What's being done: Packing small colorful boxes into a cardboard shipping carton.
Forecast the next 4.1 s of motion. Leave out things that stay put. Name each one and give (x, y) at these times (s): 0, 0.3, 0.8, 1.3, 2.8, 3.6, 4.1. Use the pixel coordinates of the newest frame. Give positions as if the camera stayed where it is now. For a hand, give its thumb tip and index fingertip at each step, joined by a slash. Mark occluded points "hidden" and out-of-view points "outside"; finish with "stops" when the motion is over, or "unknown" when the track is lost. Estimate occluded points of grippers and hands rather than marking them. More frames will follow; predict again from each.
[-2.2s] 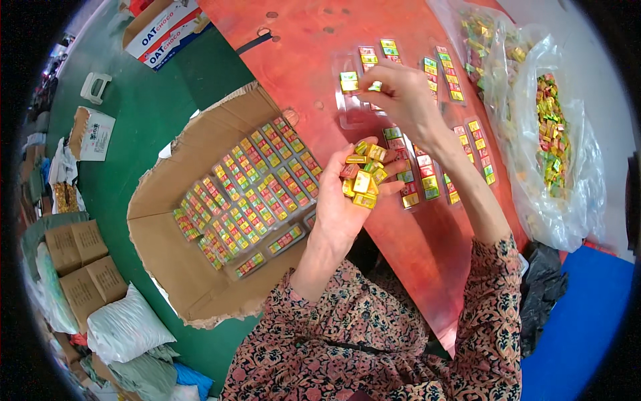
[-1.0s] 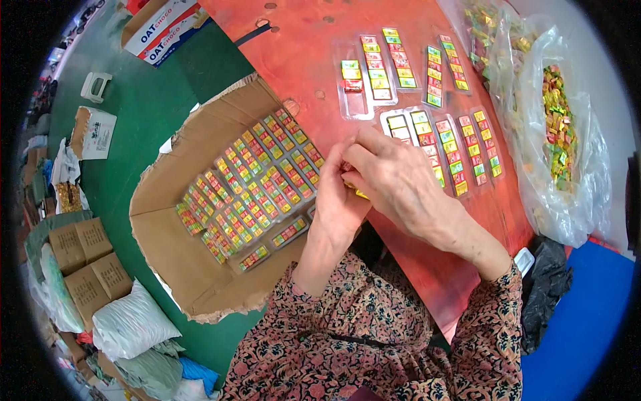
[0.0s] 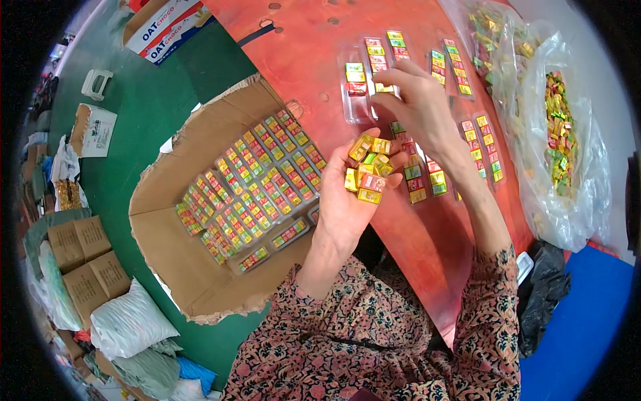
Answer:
small red box: (357, 88) (352, 90) (359, 83) (344, 84) (353, 77) stops
small yellow box: hidden hidden hidden hidden hidden (366, 86) (349, 89)
right hand: (379, 99)/(379, 84) (363, 95)/(365, 84) (367, 87)/(367, 77) (358, 88)/(357, 83) (387, 128)/(383, 117) (370, 84)/(371, 80) (360, 92)/(364, 88)

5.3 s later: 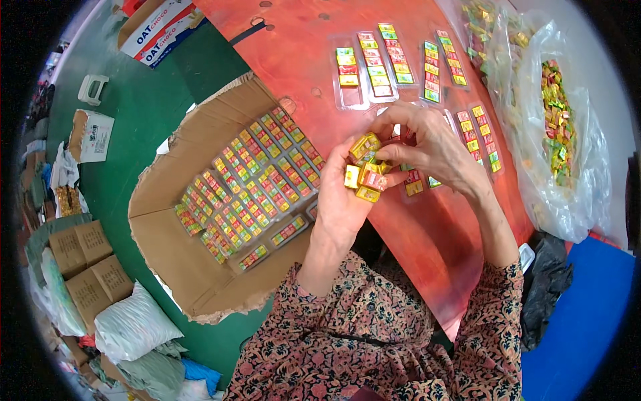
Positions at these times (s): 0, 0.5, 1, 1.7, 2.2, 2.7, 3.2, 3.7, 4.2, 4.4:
small green box: hidden hidden (374, 145) (350, 87) stops
small red box: (374, 180) (378, 180) (377, 179) (381, 181) (379, 181) (377, 180) (357, 90) (345, 97) stops
right hand: (384, 152)/(383, 137) (390, 157)/(381, 149) (396, 147)/(390, 136) (362, 92)/(364, 88) (380, 143)/(377, 135) (384, 192)/(382, 168) (362, 96)/(365, 85) (363, 95)/(361, 89) (355, 90)/(355, 87) (354, 88)/(355, 86)

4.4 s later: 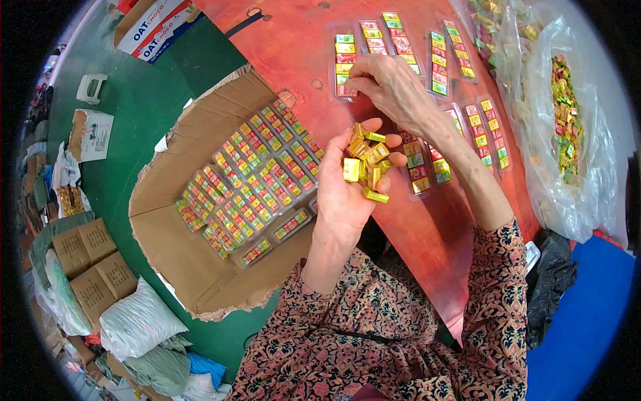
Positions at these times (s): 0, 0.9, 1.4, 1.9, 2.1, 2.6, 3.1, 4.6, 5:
small red box: (346, 90) (343, 96) (341, 97) (332, 100) stops
clear plastic tray of colorful boxes: (345, 61) (345, 61) (345, 61) (335, 71) (335, 71) (337, 69) stops
right hand: (357, 80)/(357, 77) (349, 89)/(355, 87) (349, 86)/(354, 83) (345, 99)/(352, 91) (343, 99)/(353, 90) (347, 92)/(353, 88) (344, 96)/(351, 91) (400, 97)/(389, 94) (385, 140)/(382, 132)

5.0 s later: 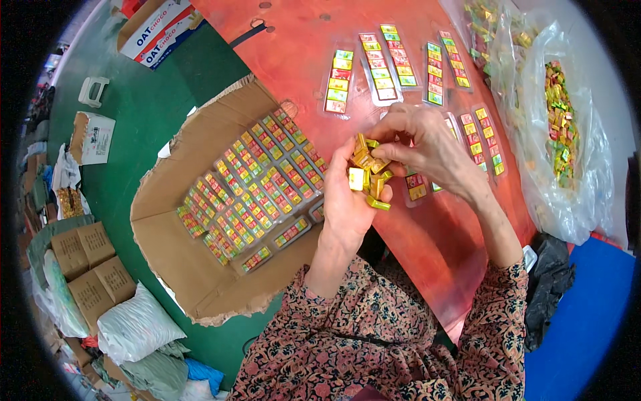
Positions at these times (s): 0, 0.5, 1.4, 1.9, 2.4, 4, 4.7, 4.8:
handful of small yellow and red boxes: (369, 171) (365, 172) (362, 171) (363, 170) (364, 173) (354, 160) (366, 165) (367, 165)
small yellow box: (373, 145) (383, 112) (407, 117) (401, 108) (380, 81) hidden hidden hidden
left hand: (345, 139)/(377, 137) (343, 141)/(375, 132) (340, 142)/(372, 131) (341, 141)/(373, 131) (342, 143)/(374, 133) (333, 136)/(360, 131) (345, 136)/(373, 132) (344, 137)/(371, 134)
right hand: (382, 150)/(379, 142) (388, 105)/(383, 103) (415, 111)/(395, 107) (408, 101)/(393, 97) (387, 72)/(383, 70) (544, 121)/(547, 121) (547, 132)/(549, 129) (548, 129)/(549, 126)

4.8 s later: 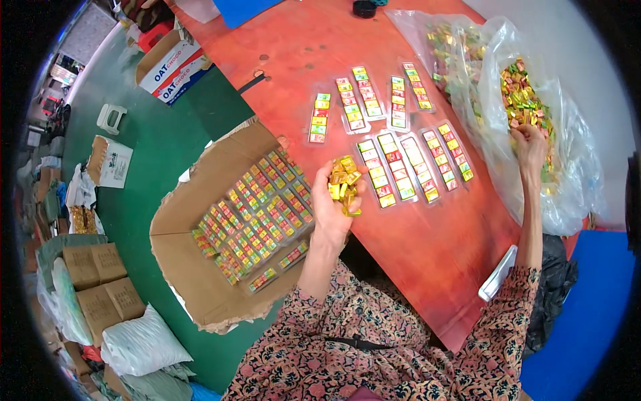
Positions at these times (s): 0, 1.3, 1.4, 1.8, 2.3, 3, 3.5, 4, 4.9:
handful of small yellow and red boxes: (345, 183) (342, 186) (340, 186) (335, 192) (403, 210) (473, 194) (523, 110) hidden hidden
small red box: (515, 124) (322, 92) (322, 92) (322, 92) (322, 92) hidden hidden hidden hidden
left hand: (325, 163)/(346, 159) (327, 168)/(349, 163) (325, 167)/(346, 163) (323, 176)/(342, 175) (377, 200)/(397, 200) (461, 167)/(474, 170) (518, 87)/(525, 92) (515, 56)/(508, 63) (451, 57)/(452, 56)
right hand: (515, 131)/(518, 127) (343, 104)/(343, 104) (365, 127)/(361, 127) (360, 196)/(357, 177) (401, 234)/(404, 212) (489, 199)/(491, 183) (542, 105)/(534, 94) (541, 136)/(538, 128) (533, 145)/(532, 138)

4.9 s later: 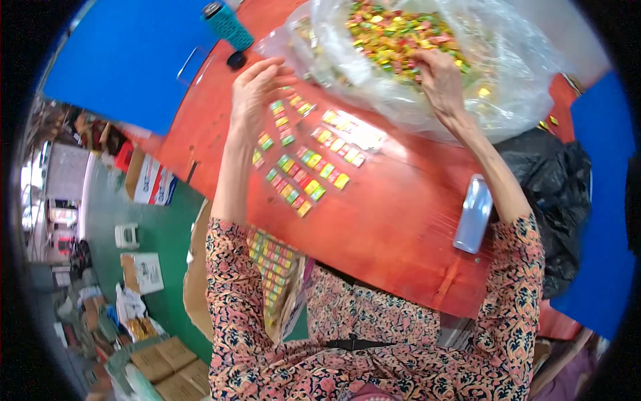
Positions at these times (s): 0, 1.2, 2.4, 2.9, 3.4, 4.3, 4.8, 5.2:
clear plastic tray of colorful boxes: (257, 158) (240, 169) hidden hidden hidden hidden hidden hidden
clear plastic tray of colorful boxes: (264, 140) (251, 144) (236, 171) stops
clear plastic tray of colorful boxes: (256, 131) (256, 131) (256, 131) (256, 131) (256, 131) (249, 125) (290, 95) (279, 103)
clear plastic tray of colorful boxes: (281, 122) (281, 122) (281, 122) (281, 116) (282, 114) (248, 122) (293, 90) (282, 97)
clear plastic tray of colorful boxes: (299, 102) (299, 102) (299, 102) (299, 102) (299, 102) (299, 102) (298, 92) (286, 104)
left hand: (272, 67)/(282, 61) (242, 172)/(232, 169) (232, 171)/(238, 176) (236, 170)/(240, 176) (231, 172)/(240, 177) stops
right hand: (419, 63)/(414, 58) (263, 163)/(264, 157) (234, 188)/(250, 171) (287, 133)/(288, 120) (291, 125)/(297, 109) (260, 131)/(262, 116) (301, 100)/(304, 83) (288, 108)/(294, 89)

